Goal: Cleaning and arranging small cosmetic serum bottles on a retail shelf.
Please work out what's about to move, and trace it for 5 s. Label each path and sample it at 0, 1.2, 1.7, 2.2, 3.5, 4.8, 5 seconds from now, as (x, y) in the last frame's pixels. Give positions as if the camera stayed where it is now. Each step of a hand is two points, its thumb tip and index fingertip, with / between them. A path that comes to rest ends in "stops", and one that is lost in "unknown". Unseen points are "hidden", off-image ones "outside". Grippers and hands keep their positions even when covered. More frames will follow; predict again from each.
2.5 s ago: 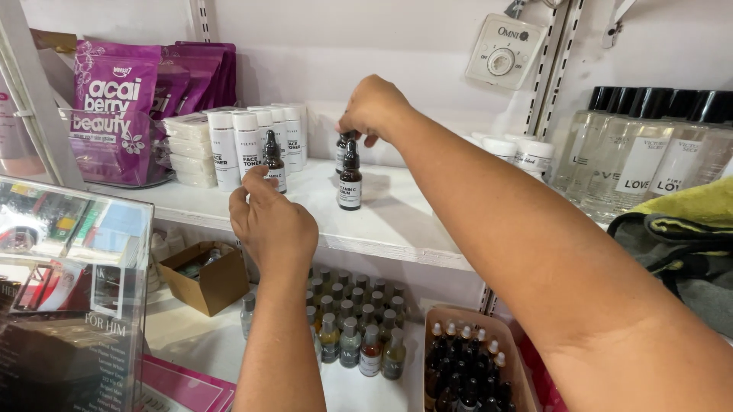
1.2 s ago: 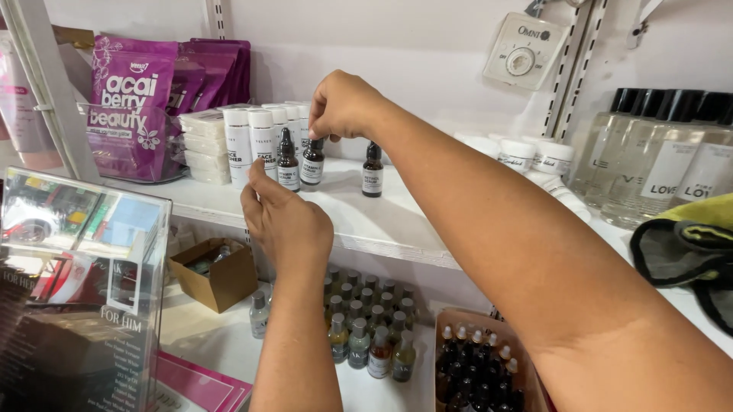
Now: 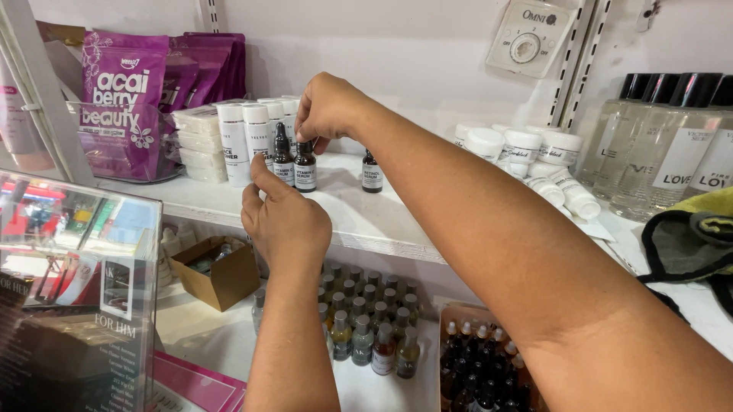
dark serum dropper bottle: (305, 169) (300, 184) stops
dark serum dropper bottle: (371, 173) (324, 164) (320, 170) (332, 195) stops
dark serum dropper bottle: hidden hidden hidden hidden hidden outside (720, 248)
yellow and grey cleaning cloth: (693, 240) (693, 240) (693, 240) (693, 240) (693, 240) outside outside
left hand: (298, 207)/(250, 158) (284, 202)/(230, 166) (283, 203)/(226, 169) (287, 214)/(232, 175) outside/(521, 407) outside (709, 211)/(677, 204)
right hand: (300, 139)/(300, 135) (320, 141)/(328, 135) (309, 151)/(319, 141) (347, 180)/(369, 136) outside/(533, 403) outside outside

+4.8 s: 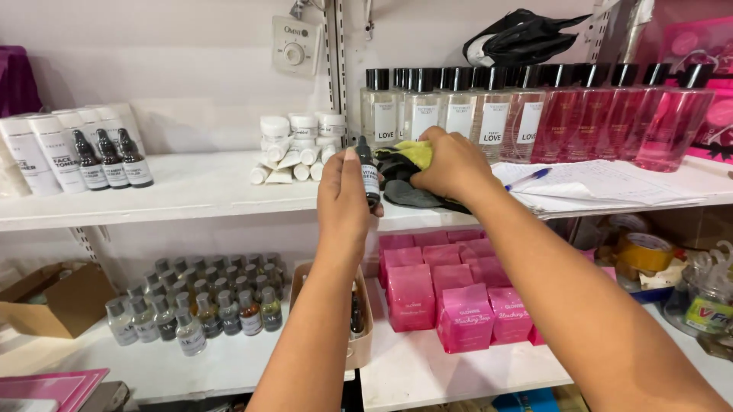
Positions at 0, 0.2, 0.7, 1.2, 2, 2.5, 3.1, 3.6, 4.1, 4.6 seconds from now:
dark serum dropper bottle: (368, 176) (376, 159) (388, 168) (404, 180) hidden hidden (346, 164) (302, 171) (257, 154) (125, 154)
yellow and grey cleaning cloth: (415, 174) (420, 140) (432, 129) (431, 140) (420, 154) (428, 163) (418, 156) (402, 172) (440, 168) (440, 168)
left hand: (352, 155)/(366, 157) (357, 139)/(356, 140) (410, 149)/(415, 133) (412, 149)/(404, 165) (407, 142)/(423, 143) (415, 163)/(409, 146) (350, 163)/(331, 162) (288, 149)/(305, 157) (242, 141)/(258, 150) (121, 205)/(44, 197)
right hand: (414, 187)/(421, 145) (433, 140)/(457, 113) (436, 117)/(439, 108) (430, 129)/(433, 119) (430, 133)/(445, 118) (428, 156)/(438, 121) (417, 155)/(452, 118) (368, 154)/(391, 138) (271, 125)/(277, 129) (128, 121)/(137, 123)

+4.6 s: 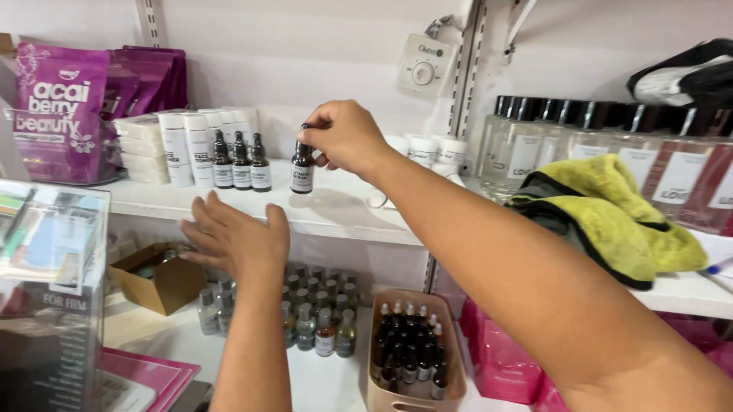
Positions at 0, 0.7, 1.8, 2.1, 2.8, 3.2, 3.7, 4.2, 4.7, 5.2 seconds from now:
dark serum dropper bottle: (302, 167) (280, 164) (233, 141) (234, 140) (210, 152) (210, 152) hidden hidden hidden hidden
left hand: (271, 211)/(213, 194) (264, 205)/(230, 199) (255, 204)/(188, 174) (257, 206)/(190, 174) (276, 212)/(193, 178) (324, 274)/(253, 214) (418, 409)/(412, 354) (400, 393)/(408, 369) (415, 399)/(412, 370) outside/(499, 373)
right hand: (299, 133)/(304, 135) (281, 138)/(286, 137) (232, 126)/(238, 129) (235, 121)/(243, 132) (290, 147)/(293, 154) (304, 270)/(301, 266) (453, 410)/(436, 375) (427, 380)/(423, 362) (432, 373)/(435, 359) outside/(536, 408)

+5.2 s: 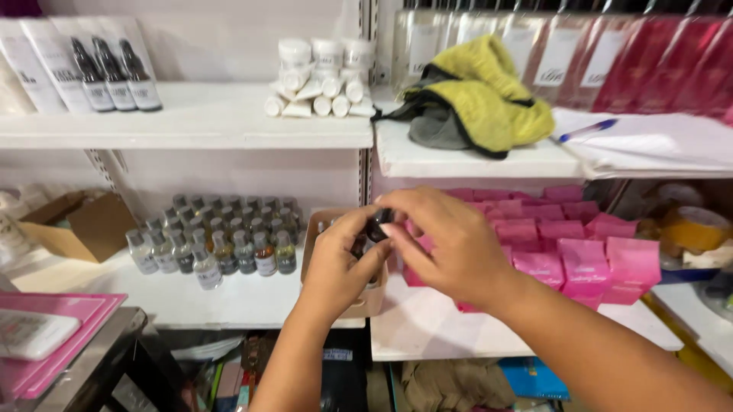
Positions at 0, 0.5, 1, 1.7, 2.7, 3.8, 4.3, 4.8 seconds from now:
dark serum dropper bottle: (373, 229) (384, 147) hidden hidden (396, 74) hidden (431, 122) (406, 111)
yellow and grey cleaning cloth: (475, 101) (442, 102) (476, 65) (484, 52) (454, 90) (459, 90) (452, 89) (441, 93)
left hand: (390, 244)/(382, 211) (364, 111)/(388, 104) (433, 11)/(428, 6) (470, 68)/(466, 78) (374, 57)/(386, 64) (433, 80)/(440, 96) (425, 78)/(436, 91) (390, 77)/(396, 93)
right hand: (390, 232)/(386, 208) (442, 119)/(461, 51) (500, 33)/(498, 21) (488, 44)/(505, 24) (465, 68)/(481, 46) (455, 74)/(471, 45) (448, 79)/(468, 43) (423, 97)/(462, 53)

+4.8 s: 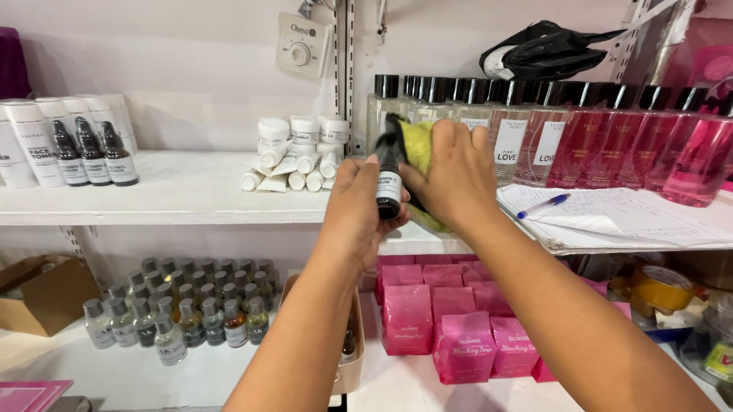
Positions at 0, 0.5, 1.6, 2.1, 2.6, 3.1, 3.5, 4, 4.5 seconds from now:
dark serum dropper bottle: (387, 187) (328, 180) (138, 138) (114, 133) (82, 122) (77, 122) (77, 109) (47, 114) (47, 114)
yellow and grey cleaning cloth: (419, 162) (405, 175) stops
left hand: (372, 157)/(378, 169) (321, 150)/(331, 161) (103, 183)/outside (108, 184)/outside (106, 182)/(8, 153) (110, 184)/(69, 160) (109, 181)/(75, 161) (82, 178)/(59, 166) (133, 241)/(99, 205)
right hand: (402, 172)/(436, 136) (349, 138)/(345, 114) (138, 118)/(138, 113) (120, 105)/(120, 107) (82, 108)/(84, 112) (78, 107)/(83, 109) (93, 104)/(93, 98) (138, 117)/(127, 103) (138, 240)/(116, 212)

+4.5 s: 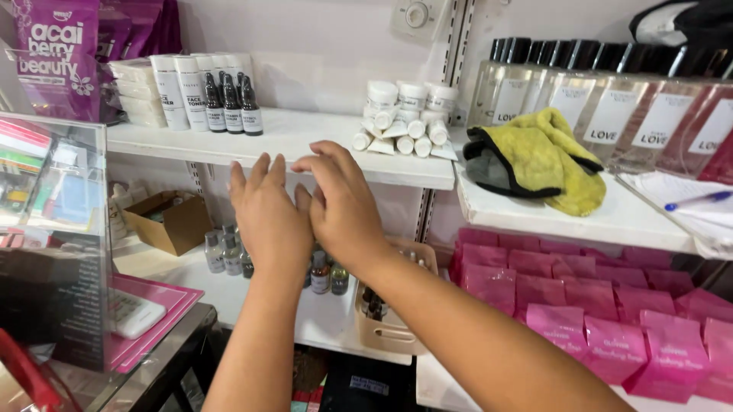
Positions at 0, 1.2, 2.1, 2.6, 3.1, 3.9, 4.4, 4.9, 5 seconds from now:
dark serum dropper bottle: hidden hidden (475, 286) (524, 149) (539, 155) (560, 163) (586, 174) (564, 163) (533, 152)
yellow and grey cleaning cloth: (533, 160) (533, 160) (533, 160) (544, 165) (569, 136) (577, 125) (577, 137) (597, 140) (591, 142)
left hand: (296, 191)/(276, 158) (380, 306)/(386, 286) (472, 276)/(480, 253) (515, 118)/(522, 131) (566, 109)/(564, 110) (555, 130)/(561, 135) (623, 124)/(568, 146) (583, 132)/(566, 136) (537, 118)/(537, 125)
right hand: (309, 190)/(300, 165) (404, 317)/(395, 312) (504, 259)/(497, 231) (560, 180)/(564, 135) (619, 104)/(651, 92) (626, 121)/(649, 71) (630, 117)/(641, 93) (641, 120)/(664, 96) (646, 115)/(675, 88)

